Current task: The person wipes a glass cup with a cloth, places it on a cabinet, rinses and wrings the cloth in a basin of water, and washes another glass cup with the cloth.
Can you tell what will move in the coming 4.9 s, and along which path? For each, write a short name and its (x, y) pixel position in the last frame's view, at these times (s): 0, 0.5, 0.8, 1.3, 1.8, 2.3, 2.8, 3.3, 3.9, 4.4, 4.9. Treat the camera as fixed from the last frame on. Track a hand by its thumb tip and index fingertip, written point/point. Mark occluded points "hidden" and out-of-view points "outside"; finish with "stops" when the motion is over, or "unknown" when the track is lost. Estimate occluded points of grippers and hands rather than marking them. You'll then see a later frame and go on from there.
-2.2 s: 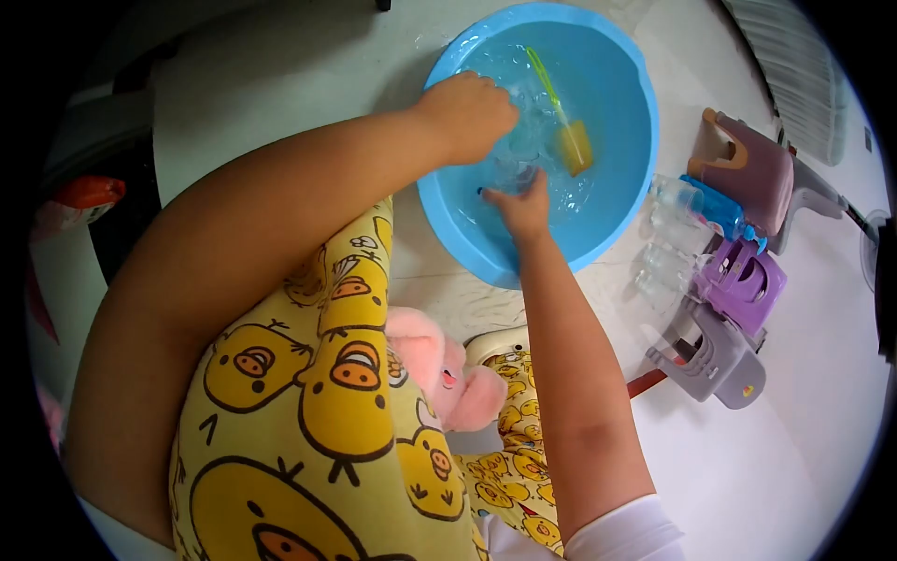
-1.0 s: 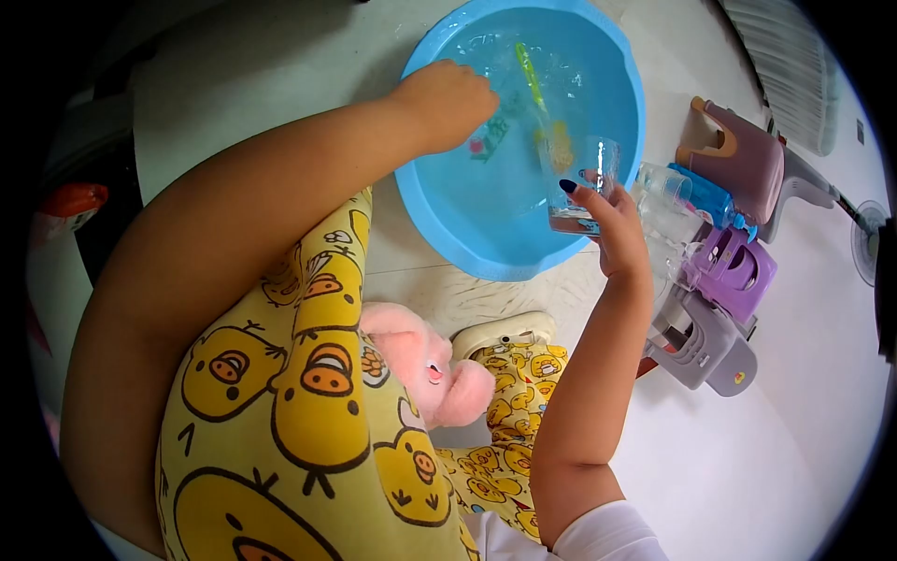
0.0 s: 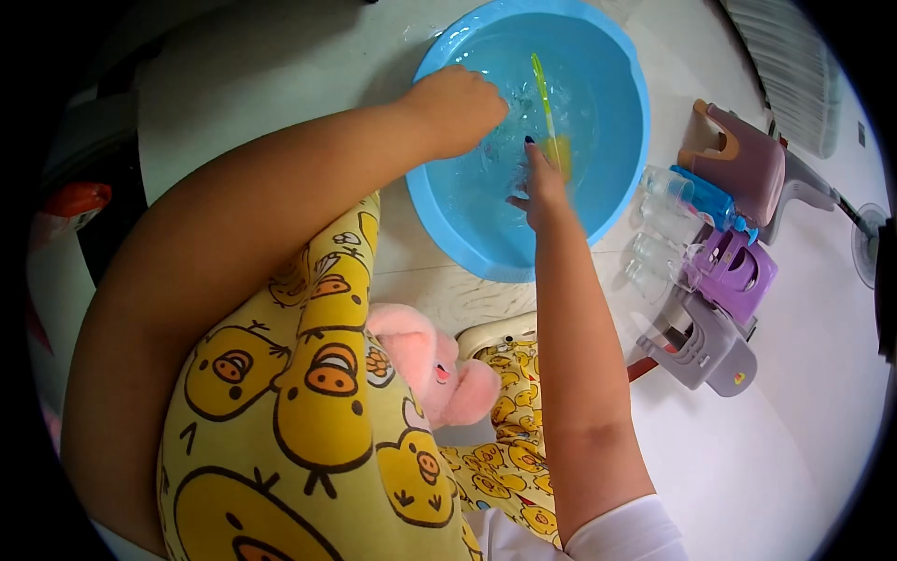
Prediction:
clear glass cup: (507, 165) (504, 162) (501, 167) (532, 176) (537, 138) (531, 140) (507, 149) (489, 145) (501, 137) (488, 150) (482, 160)
yellow sponge brush with green handle: (551, 125) (551, 125) (551, 125) (551, 125) (551, 125) (551, 125) (551, 125) (551, 125) (554, 188) (530, 162) (504, 149)
left hand: (461, 120)/(475, 117) (462, 122)/(472, 117) (461, 122)/(473, 119) (464, 120)/(476, 118) (482, 149)/(490, 114) (492, 164)/(542, 71) (477, 168)/(519, 104) (460, 167)/(497, 108) (483, 154)/(497, 92) (473, 129)/(479, 114) (458, 129)/(465, 126)
right hand: (527, 142)/(527, 153) (521, 143)/(518, 164) (516, 153)/(508, 170) (542, 189)/(536, 165) (554, 156)/(563, 129) (556, 150)/(566, 123) (521, 165)/(526, 136) (551, 145)/(550, 121) (565, 203)/(569, 202) (534, 170)/(539, 176) (523, 157)/(517, 153)

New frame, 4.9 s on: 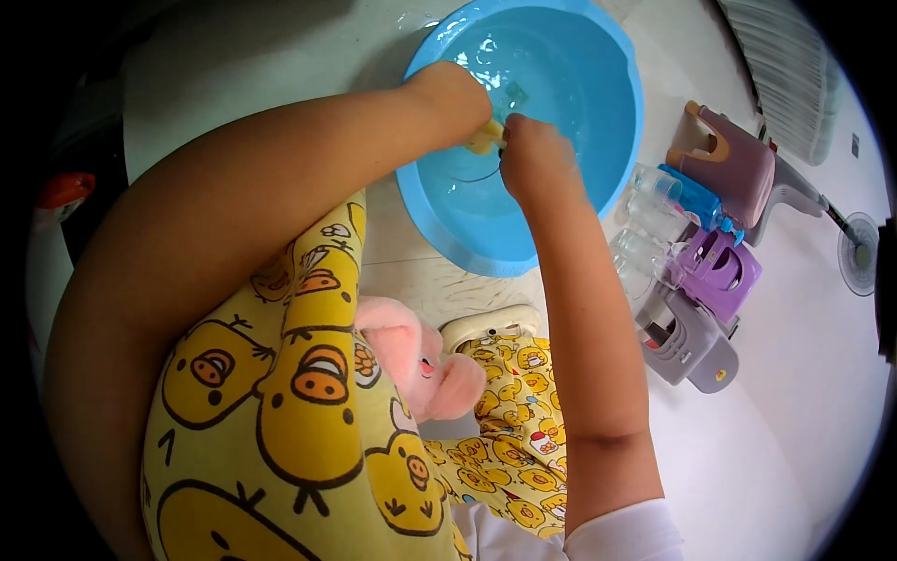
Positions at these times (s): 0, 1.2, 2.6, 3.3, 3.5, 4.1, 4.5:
clear glass cup: (472, 151) (477, 143) (502, 112) (512, 130) (516, 130) (549, 127) (519, 116)
yellow sponge brush with green handle: (500, 142) (498, 159) (503, 176) stops
left hand: (450, 120)/(457, 116) (442, 124)/(445, 120) (452, 118)/(459, 117) (450, 115)/(458, 115) (448, 113)/(456, 113) (542, 152)/(520, 96) (548, 112)/(512, 98)
right hand: (515, 151)/(509, 146) (500, 159)/(502, 174) (511, 135)/(519, 122) (512, 153)/(553, 129) (511, 158)/(549, 133) (536, 158)/(582, 132) (511, 165)/(534, 120)

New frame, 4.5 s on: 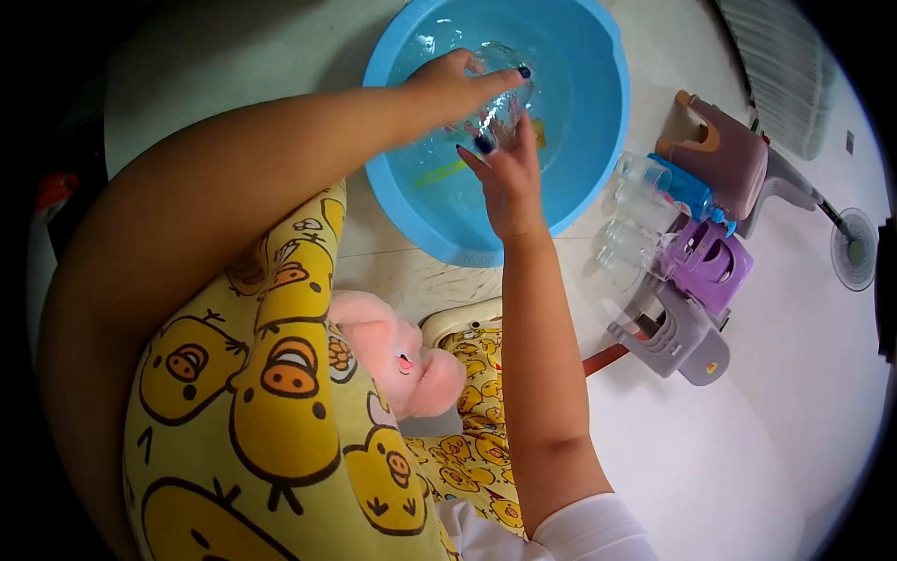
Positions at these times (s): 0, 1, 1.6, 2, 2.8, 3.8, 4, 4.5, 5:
clear glass cup: (496, 97) (483, 104) (489, 98) (487, 99) (479, 101) (491, 102) (522, 107) (492, 106) (488, 118)
left hand: (526, 91)/(490, 80) (506, 55)/(478, 75) (505, 49)/(484, 73) (507, 53)/(486, 72) (462, 95)/(459, 82) (471, 74)/(457, 86) (480, 54)/(470, 80) (505, 57)/(500, 91) (468, 54)/(458, 75)
right hand: (486, 147)/(513, 102) (490, 125)/(492, 96) (491, 121)/(500, 90) (492, 112)/(495, 90) (495, 93)/(498, 90) (459, 113)/(501, 102) (480, 121)/(545, 104) (451, 136)/(533, 90) (540, 113)/(490, 99)

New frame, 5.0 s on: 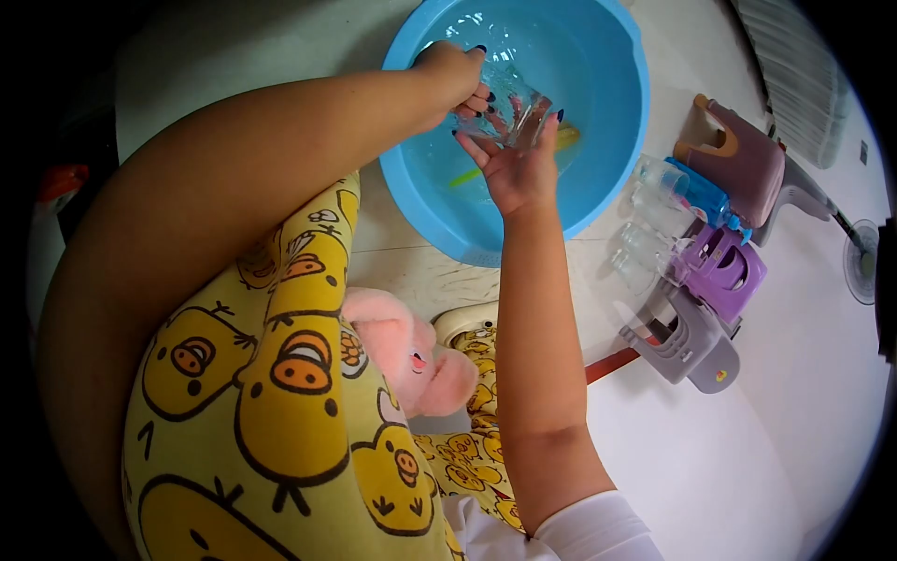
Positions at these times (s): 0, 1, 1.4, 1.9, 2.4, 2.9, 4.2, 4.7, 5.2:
clear glass cup: (507, 115) (485, 114) (478, 129) (479, 122) (484, 119) (478, 124) (474, 133) (522, 123) (568, 147)
left hand: (489, 50)/(477, 71) (491, 76)/(482, 91) (477, 91)/(475, 94) (488, 88)/(487, 95) (475, 85)/(471, 91) (477, 97)/(473, 102) (492, 100)/(477, 108) (501, 75)/(479, 87) (531, 54)/(511, 100)
right hand: (561, 112)/(510, 96) (517, 98)/(482, 99) (504, 120)/(473, 139) (511, 104)/(477, 110) (519, 111)/(501, 100) (506, 115)/(471, 125) (499, 126)/(464, 135) (554, 132)/(554, 130) (539, 167)/(592, 118)

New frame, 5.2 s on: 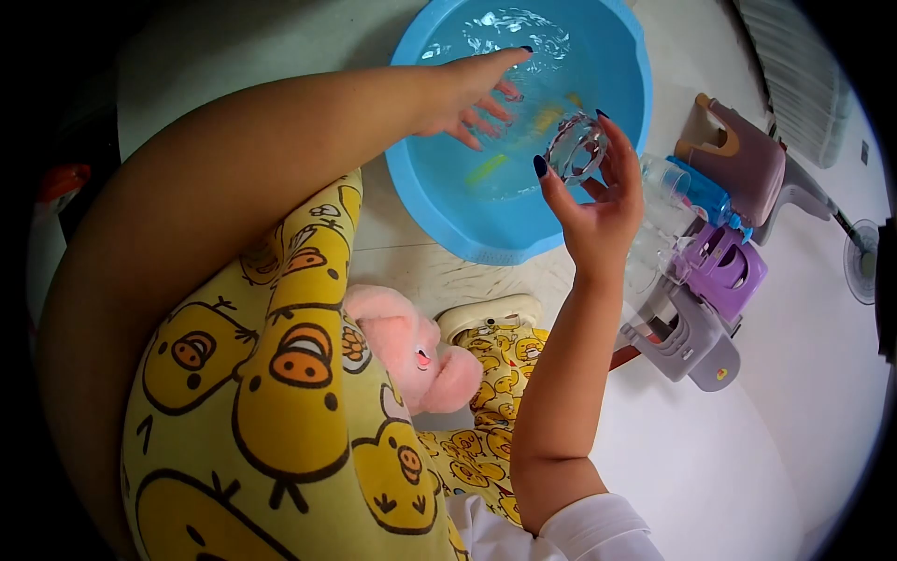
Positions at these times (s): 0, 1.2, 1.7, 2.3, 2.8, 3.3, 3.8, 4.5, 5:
clear glass cup: (572, 149) (546, 106) (551, 109) (552, 118) (602, 138) (574, 140) (540, 134) (536, 129) (532, 133)
left hand: (535, 56)/(515, 100) (520, 63)/(528, 100) (518, 67)/(526, 115) (530, 78)/(522, 121) (532, 65)/(522, 79) (542, 141)/(540, 79) (523, 182)/(551, 104) (532, 185)/(538, 93) (524, 183)/(559, 107)
right hand: (544, 168)/(595, 120) (499, 137)/(602, 84) (495, 138)/(576, 91) (507, 126)/(553, 97) (598, 126)/(591, 122) (520, 143)/(590, 128) (483, 152)/(551, 123) (635, 193)/(659, 176) unknown

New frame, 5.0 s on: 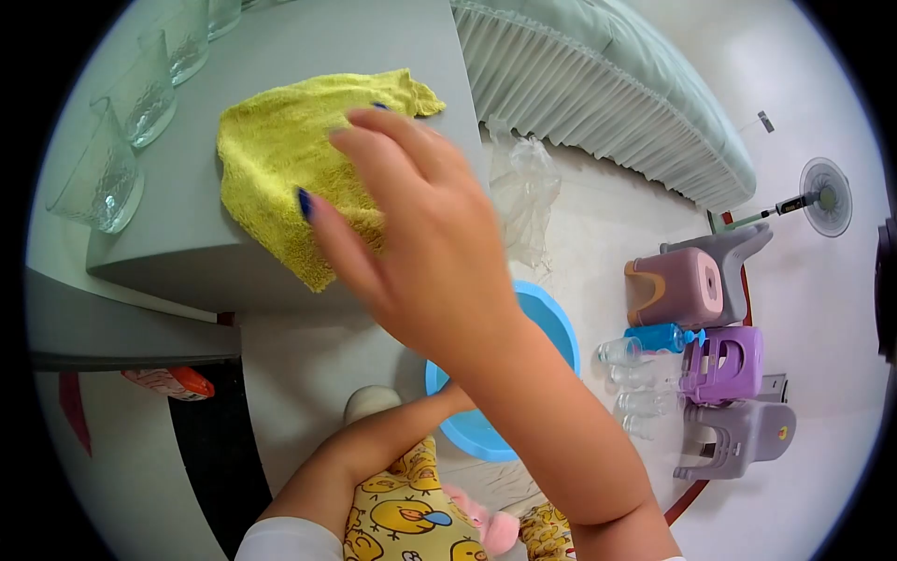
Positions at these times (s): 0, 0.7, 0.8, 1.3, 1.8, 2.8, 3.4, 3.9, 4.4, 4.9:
clear glass cup: (497, 379) (497, 382) (498, 382) (548, 378) (619, 382) (643, 414) (683, 452) (681, 428) (688, 410) (682, 434)
yellow cloth: (315, 165) (487, 275) (545, 322) (661, 461) (666, 441) (604, 421) (617, 435) (609, 435) (607, 433) (635, 439)
left hand: (504, 404)/(506, 361) (504, 399)/(500, 360) (502, 405)/(498, 363) (543, 406)/(552, 354) (628, 406)/(625, 343) (655, 430)/(651, 392) (688, 468)/(689, 433) (683, 450)/(680, 412) (694, 428)/(697, 377) (659, 413)/(664, 402)
right hand: (328, 204)/(350, 138) (521, 297)/(522, 279) (577, 340)/(575, 332) (710, 461)/(694, 448) (713, 460)/(704, 449) (663, 443)/(660, 408) (676, 437)/(672, 425) (671, 438)/(663, 424) (667, 439)/(655, 427) (673, 472)/(705, 433)

